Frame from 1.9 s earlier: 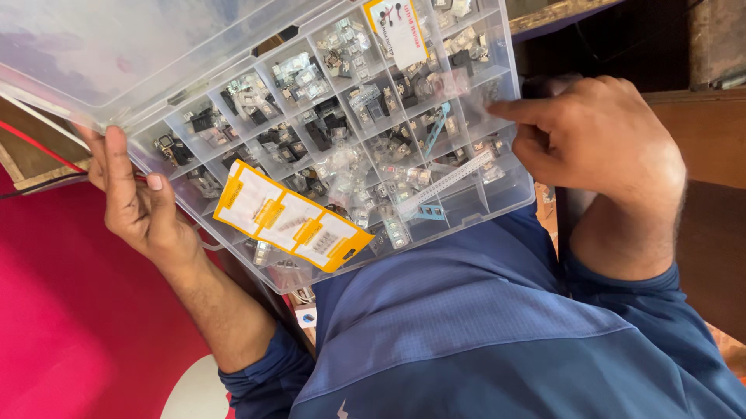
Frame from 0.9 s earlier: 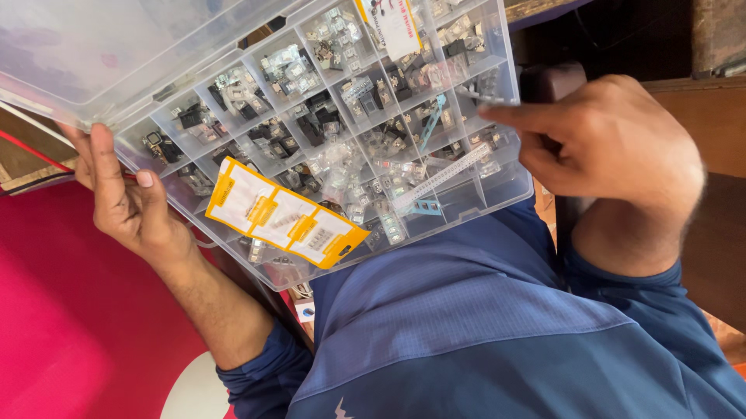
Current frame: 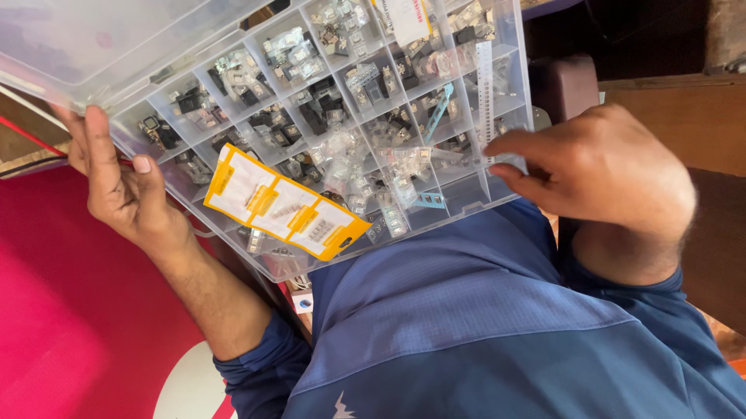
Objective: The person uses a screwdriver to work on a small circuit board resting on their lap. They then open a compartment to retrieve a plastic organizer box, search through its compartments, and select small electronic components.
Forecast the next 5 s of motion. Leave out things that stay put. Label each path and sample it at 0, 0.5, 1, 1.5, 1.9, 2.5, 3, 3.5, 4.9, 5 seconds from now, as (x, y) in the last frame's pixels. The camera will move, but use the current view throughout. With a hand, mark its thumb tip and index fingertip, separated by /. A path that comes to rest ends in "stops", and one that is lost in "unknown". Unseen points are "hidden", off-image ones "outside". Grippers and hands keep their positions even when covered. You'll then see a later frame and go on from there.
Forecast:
clear plastic compartment organizer box: (338, 122) (339, 121) (338, 122) (338, 123) (335, 125) (302, 151) stops
short light blue component strip: (427, 200) (427, 200) (427, 200) (427, 200) (427, 200) (439, 205) (410, 225) (391, 233) stops
clear strip of metal connectors: (407, 158) (407, 158) (407, 158) (407, 158) (407, 158) (407, 158) (401, 157) (371, 144) stops
tiny silver component in clear wrap: hidden hidden hidden hidden hidden hidden hidden hidden (400, 171) (417, 169)
left hand: (150, 154)/(96, 111) (152, 153)/(98, 109) (153, 152)/(98, 108) (154, 151)/(98, 108) (156, 152)/(95, 108) (295, 204)/(267, 194) (404, 200)/(398, 169) (376, 169)/(364, 163) (367, 163)/(354, 160) (369, 165)/(356, 164)
right hand: (498, 173)/(496, 155) (464, 179)/(469, 165) (492, 167)/(500, 159) (456, 180)/(481, 178) (468, 170)/(470, 151) (437, 205)/(458, 195) (437, 249)/(431, 236) (431, 202)/(414, 175) (417, 177)/(420, 168) (432, 177)/(434, 175)

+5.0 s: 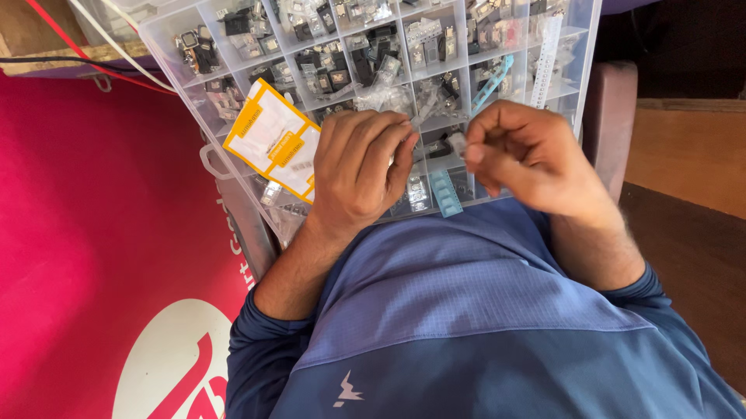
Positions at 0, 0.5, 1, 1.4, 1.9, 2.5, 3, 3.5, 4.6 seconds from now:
tiny silver component in clear wrap: (458, 144) (467, 132) (481, 134) (482, 142) (485, 132) hidden hidden hidden hidden
left hand: (413, 131)/(404, 126) (417, 137)/(408, 133) (414, 135)/(407, 130) (413, 136)/(406, 131) (429, 167)/(427, 150) (452, 183)/(439, 156) (436, 161)/(413, 134) (459, 160)/(433, 97) (415, 137)/(408, 105)
right hand: (474, 155)/(475, 154) (486, 146)/(474, 138) (490, 153)/(481, 138) (486, 161)/(483, 150) (510, 133)/(490, 126) (447, 126)/(471, 101) (470, 118)/(480, 108) (508, 92)/(517, 95) (488, 91)/(466, 71)

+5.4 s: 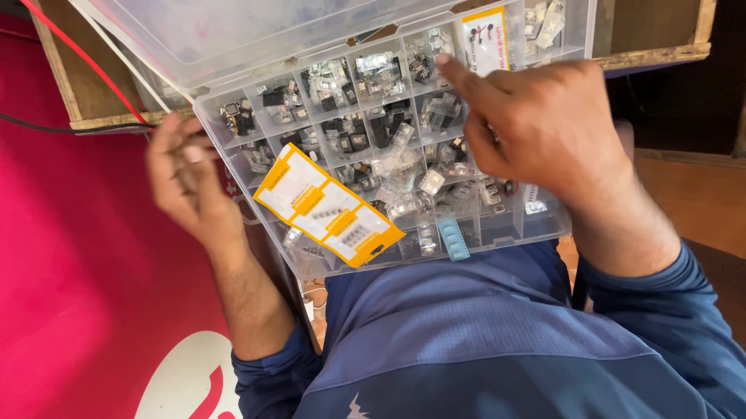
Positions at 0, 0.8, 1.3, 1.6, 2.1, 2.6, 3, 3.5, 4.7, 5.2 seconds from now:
bunch of small metal connectors: hidden hidden hidden hidden hidden (443, 89) (431, 185) (438, 195) (441, 198) (445, 196)
left hand: (195, 147)/(176, 120) (234, 152)/(198, 103) (234, 148)/(199, 102) (235, 148)/(201, 103) (237, 147)/(201, 100) (300, 203)/(272, 146) (411, 174)/(453, 130) (415, 178)/(458, 137) (457, 208)/(463, 148) (457, 207)/(467, 145)
right hand: (475, 110)/(446, 66) (421, 81)/(428, 57) (449, 74)/(450, 47) (456, 65)/(452, 41) (435, 67)/(453, 65) (448, 98)/(453, 85) (437, 199)/(441, 172) (449, 214)/(452, 168) (473, 195)/(475, 187) (468, 195)/(466, 187)

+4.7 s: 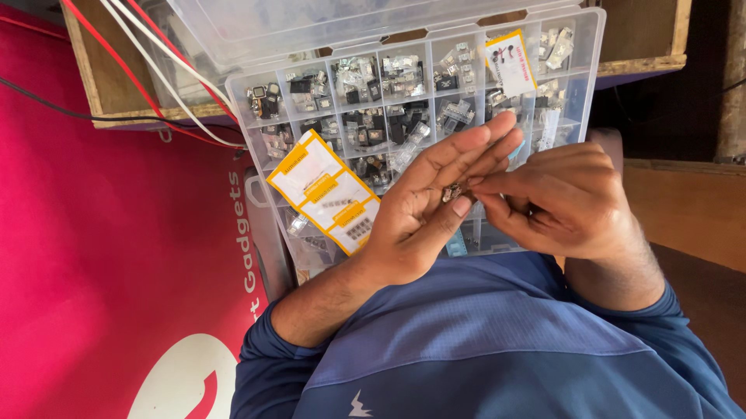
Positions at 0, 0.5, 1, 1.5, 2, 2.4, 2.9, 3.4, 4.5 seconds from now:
small white packet with yellow border: (511, 64) (511, 64) (511, 64) (511, 64) (511, 64) (511, 64) (518, 34) (509, 49) (606, 31)
bunch of small metal connectors: (451, 192) (454, 191) (455, 189) (377, 169) (349, 166) (340, 164) (341, 163) stops
left hand: (466, 202)/(477, 141) (465, 202)/(480, 139) (463, 214)/(477, 134) (374, 184)/(381, 135) (346, 182)/(353, 140) (334, 181)/(342, 141) (336, 179)/(344, 142) (341, 180)/(349, 143) (341, 175)/(349, 141)
right hand: (482, 191)/(485, 182) (476, 192)/(475, 183) (476, 193)/(475, 177) (551, 109)/(549, 101) (449, 87)/(454, 62) (476, 63)/(482, 54) (500, 68)/(507, 57) (510, 54)/(517, 46) (615, 46)/(623, 49)

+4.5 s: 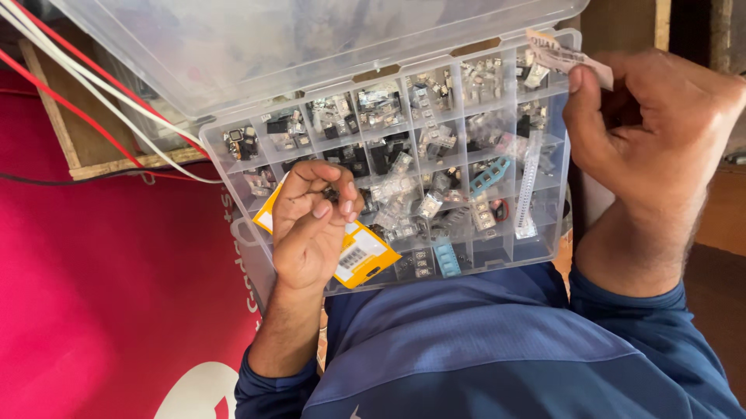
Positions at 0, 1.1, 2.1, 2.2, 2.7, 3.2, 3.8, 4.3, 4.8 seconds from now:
small white packet with yellow border: (568, 59) (498, 78) (493, 78) (479, 87) stops
bunch of small metal connectors: (330, 194) (334, 193) (377, 210) (386, 216) (402, 220) (419, 220) hidden hidden hidden
left hand: (324, 207)/(331, 172) (326, 209)/(334, 175) (333, 213)/(380, 170) (339, 213)/(393, 166) (343, 208)/(417, 157) (323, 204)/(404, 159) (416, 211)/(427, 177) (421, 231)/(415, 175) (353, 141)/(331, 104)
right hand: (578, 72)/(587, 73) (496, 112)/(485, 78) (516, 127)/(515, 68) (510, 138)/(517, 83) (450, 242)/(416, 228) (441, 232)/(438, 213) (494, 113)/(485, 87) (450, 220)/(431, 213) (519, 99)/(522, 76)

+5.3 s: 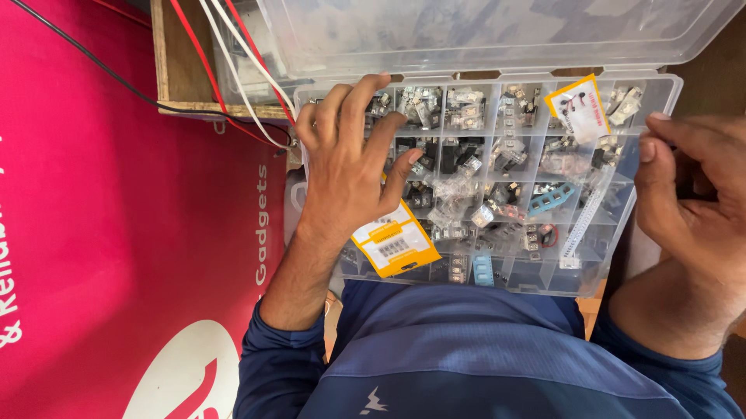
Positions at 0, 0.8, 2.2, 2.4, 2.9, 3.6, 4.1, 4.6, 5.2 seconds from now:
left hand: (417, 151)/(397, 120) (446, 171)/(419, 120) (446, 166)/(411, 98) (451, 171)/(428, 108) (445, 159)/(422, 114) (450, 164)/(416, 95) (455, 162)/(424, 108) (420, 121)/(431, 101) (423, 111)/(420, 109)
right hand: (649, 153)/(659, 133) (649, 158)/(654, 140) (634, 161)/(647, 142) (630, 160)/(643, 141) (626, 160)/(637, 141) (625, 162)/(638, 141) (623, 164)/(636, 144) (628, 163)/(640, 143) (640, 170)/(652, 146)

